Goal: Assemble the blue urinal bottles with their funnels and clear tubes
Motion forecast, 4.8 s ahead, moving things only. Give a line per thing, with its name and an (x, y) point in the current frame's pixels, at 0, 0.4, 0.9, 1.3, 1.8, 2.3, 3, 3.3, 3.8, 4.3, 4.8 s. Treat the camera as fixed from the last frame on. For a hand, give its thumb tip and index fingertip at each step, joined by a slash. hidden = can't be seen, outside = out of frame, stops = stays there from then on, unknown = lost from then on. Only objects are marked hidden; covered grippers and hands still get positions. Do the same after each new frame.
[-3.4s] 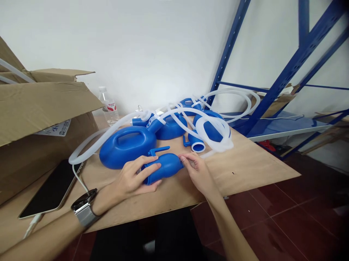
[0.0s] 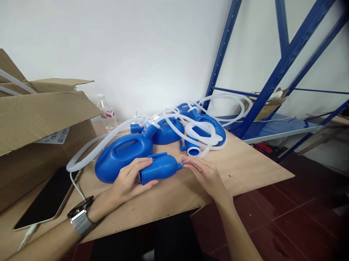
blue funnel with handle: (160, 168) (161, 168) (161, 166) (158, 166) (163, 173) (167, 174) (160, 175) (147, 164) (164, 163) (164, 159) (164, 156)
left hand: (156, 180)/(152, 163) (156, 181)/(155, 164) (156, 179)/(155, 164) (154, 177)/(152, 160) (156, 185)/(157, 167) (155, 183)/(166, 175) (155, 178)/(153, 171) (137, 154)/(138, 160) (157, 172)/(159, 158) (155, 215)/(167, 165) (151, 187)/(161, 170)
right hand: (187, 164)/(181, 163) (187, 163)/(180, 162) (183, 159)/(180, 160) (185, 160)/(179, 153) (183, 173)/(176, 167) (183, 175)/(183, 178) (175, 178)/(174, 174) (180, 166)/(180, 159) (183, 168)/(178, 147) (168, 163)/(160, 149) (154, 130)/(148, 119)

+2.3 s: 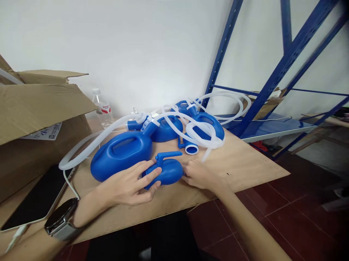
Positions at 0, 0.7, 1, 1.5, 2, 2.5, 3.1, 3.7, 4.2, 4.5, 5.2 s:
blue funnel with handle: (165, 172) (158, 173) (145, 162) (162, 161) (162, 156) stops
blue urinal bottle: (122, 154) (122, 154) (122, 154) (122, 154) (122, 154) (122, 154) (122, 147) stops
left hand: (153, 181)/(164, 173) (153, 176)/(151, 169) (134, 151)/(135, 158) (155, 170)/(157, 156) (152, 214)/(165, 163) (149, 185)/(159, 169) (139, 153)/(134, 138) (139, 152)/(133, 140) stops
right hand: (182, 173)/(181, 176) (173, 176)/(172, 172) (178, 164)/(178, 156) (182, 166)/(176, 144) (166, 161)/(159, 147) (153, 127)/(146, 116) (143, 126)/(142, 125) (145, 111)/(149, 107) (171, 94)/(173, 96) (156, 115)/(157, 116) (153, 127)/(156, 128)

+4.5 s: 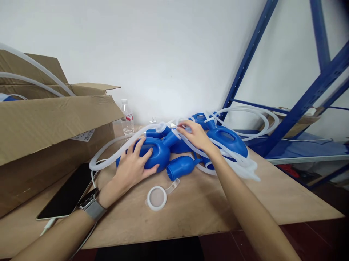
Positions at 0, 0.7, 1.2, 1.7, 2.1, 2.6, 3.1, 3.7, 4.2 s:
blue funnel with handle: (182, 167) (182, 167) (182, 167) (182, 167) (182, 167) (182, 167) (181, 166) (187, 153) (201, 140)
clear tube with cap: (229, 156) (227, 156) (229, 155) (230, 157) (244, 183) stops
white plastic ring: (156, 198) (156, 198) (156, 198) (156, 198) (156, 198) (158, 198) (158, 189) (160, 179) (161, 176)
clear lid with tab: (158, 196) (158, 196) (158, 196) (158, 196) (158, 196) (162, 195) (162, 186) (164, 176) (165, 174)
white plastic ring: (177, 134) (175, 135) (178, 133) (192, 120) (186, 181) (186, 196) stops
left hand: (156, 163)/(152, 150) (156, 162)/(151, 149) (155, 163)/(152, 150) (154, 161)/(151, 148) (156, 167)/(161, 159) (161, 208)/(157, 193) (160, 195)/(161, 185) (163, 182)/(170, 156) (163, 180)/(168, 171)
right hand: (177, 127)/(177, 128) (173, 138)/(175, 140) (177, 126)/(179, 136) (190, 120)/(185, 123) (190, 192)/(189, 197) (185, 199)/(182, 192) (184, 173)/(180, 156) (184, 163)/(192, 143) (217, 136)/(181, 140)

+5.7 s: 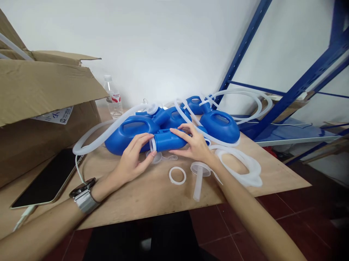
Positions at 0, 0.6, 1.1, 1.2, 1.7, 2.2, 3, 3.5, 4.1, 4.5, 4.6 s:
blue funnel with handle: (170, 141) (169, 142) (170, 142) (170, 142) (170, 141) (170, 144) (170, 143) (171, 146) (172, 151) (176, 138) (177, 141)
white plastic ring: (153, 145) (154, 145) (155, 145) (154, 145) (153, 144) (155, 146) (154, 146) (156, 149) (160, 142) (162, 138) (163, 142)
left hand: (154, 151)/(155, 136) (156, 153)/(157, 135) (158, 155)/(156, 135) (158, 155)/(156, 135) (157, 152)/(154, 135) (158, 155)/(155, 138) (158, 154)/(154, 137) (159, 159)/(159, 139) (154, 163)/(167, 156) (156, 154)/(160, 137) (157, 157)/(161, 140)
right hand: (171, 150)/(169, 129) (170, 152)/(167, 131) (171, 152)/(167, 130) (170, 151)/(168, 129) (171, 150)/(169, 129) (171, 153)/(167, 133) (171, 151)/(167, 133) (171, 156)/(166, 136) (171, 162)/(164, 141) (174, 147)/(173, 127) (176, 148)/(173, 131)

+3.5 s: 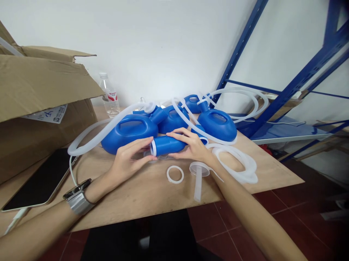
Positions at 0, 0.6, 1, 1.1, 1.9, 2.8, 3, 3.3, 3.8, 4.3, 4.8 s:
blue funnel with handle: (168, 145) (170, 150) (173, 137) (174, 139) stops
clear tube with cap: (233, 160) (233, 160) (233, 160) (233, 160) (231, 159) (232, 158) (232, 157) (231, 157) (221, 151) (218, 149) (218, 149)
white plastic ring: (153, 148) (157, 141) (159, 137) (160, 141) (162, 148) stops
white plastic ring: (175, 175) (175, 175) (175, 175) (175, 175) (175, 175) (176, 174) (178, 173) (174, 163) (171, 157) (164, 147) (174, 105)
left hand: (156, 158)/(156, 138) (151, 162)/(164, 154) (153, 153)/(157, 135) (154, 156)/(158, 139) (156, 164)/(160, 156) (173, 183)/(183, 177) (179, 178)/(179, 178) (175, 170)/(179, 163) (174, 163)/(179, 153) (168, 151)/(169, 136) (151, 136)/(145, 116)
right hand: (169, 154)/(163, 134) (169, 161)/(161, 140) (172, 146)/(171, 126) (174, 147)/(170, 129) (219, 148)/(211, 139) (209, 146)/(203, 136) (209, 145)/(204, 136) (211, 147)/(203, 137) (202, 156)/(197, 139) (173, 135)/(166, 128) (169, 102)/(166, 94)

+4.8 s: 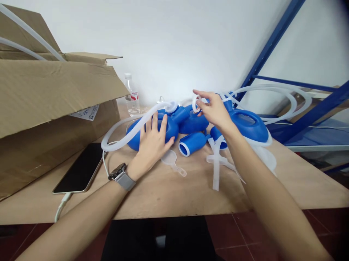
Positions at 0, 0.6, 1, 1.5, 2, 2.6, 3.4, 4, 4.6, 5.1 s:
blue funnel with handle: (194, 143) (194, 143) (194, 143) (194, 143) (194, 143) (194, 143) (194, 143) (194, 143) (189, 144) (196, 135)
white plastic ring: (184, 149) (184, 149) (184, 149) (184, 149) (184, 149) (184, 149) (184, 149) (184, 149) (181, 147) (194, 127)
clear lid with tab: (170, 158) (170, 158) (170, 158) (170, 158) (170, 158) (170, 158) (170, 158) (170, 158) (175, 170) (184, 156)
white plastic ring: (197, 104) (186, 112) (185, 110) (185, 111) (184, 110) (184, 112) (187, 116) stops
left hand: (172, 136)/(167, 116) (172, 136)/(164, 115) (172, 137)/(164, 118) (174, 138)/(163, 118) (175, 138)/(164, 120) (175, 138)/(165, 120) (176, 138)/(166, 118) (175, 138)/(166, 118) (185, 178)/(176, 162) (188, 161)/(188, 162)
right hand: (193, 102)/(188, 93) (188, 110)/(178, 108) (184, 108)/(177, 107) (182, 107)/(178, 114) (179, 104)/(176, 113) (181, 106)/(174, 114) (182, 105)/(174, 110) (204, 135)/(197, 122) (188, 153)/(181, 139) (195, 142)/(192, 127)

